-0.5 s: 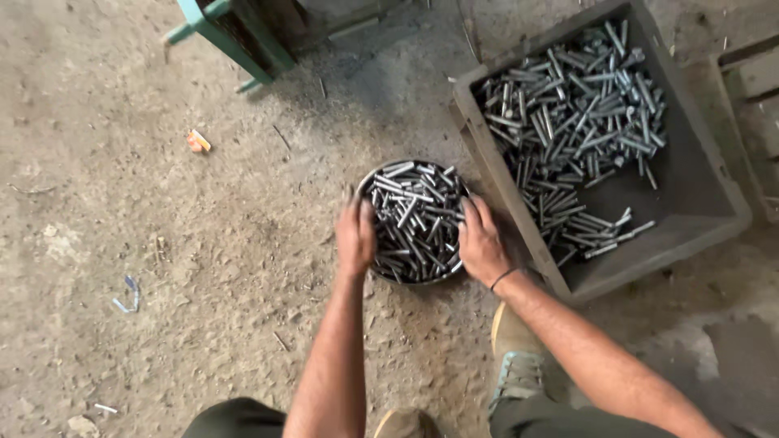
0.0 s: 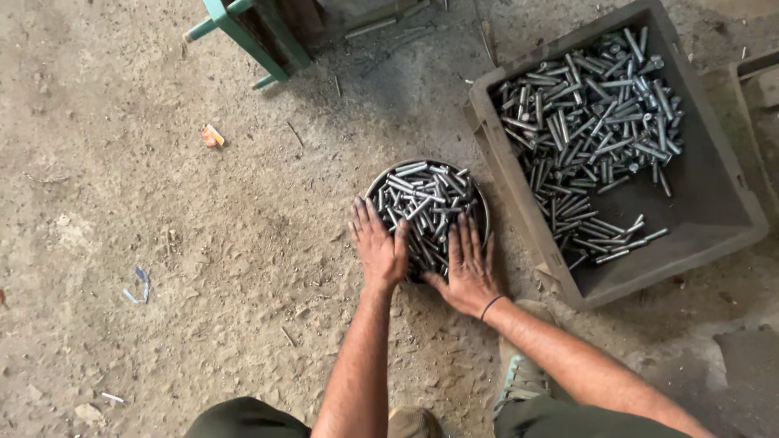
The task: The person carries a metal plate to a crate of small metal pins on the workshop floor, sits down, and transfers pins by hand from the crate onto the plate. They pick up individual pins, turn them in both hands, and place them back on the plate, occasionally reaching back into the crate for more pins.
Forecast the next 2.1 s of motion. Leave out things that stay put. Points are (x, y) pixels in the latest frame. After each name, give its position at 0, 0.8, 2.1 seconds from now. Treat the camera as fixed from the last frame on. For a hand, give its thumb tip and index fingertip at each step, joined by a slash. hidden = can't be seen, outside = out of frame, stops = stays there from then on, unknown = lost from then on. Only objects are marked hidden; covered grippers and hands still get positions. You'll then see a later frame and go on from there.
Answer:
left hand: (403, 221)/(363, 199) (424, 241)/(370, 219) (406, 214)/(379, 185)
right hand: (426, 277)/(455, 224) (435, 219)/(453, 168) (433, 221)/(439, 180)

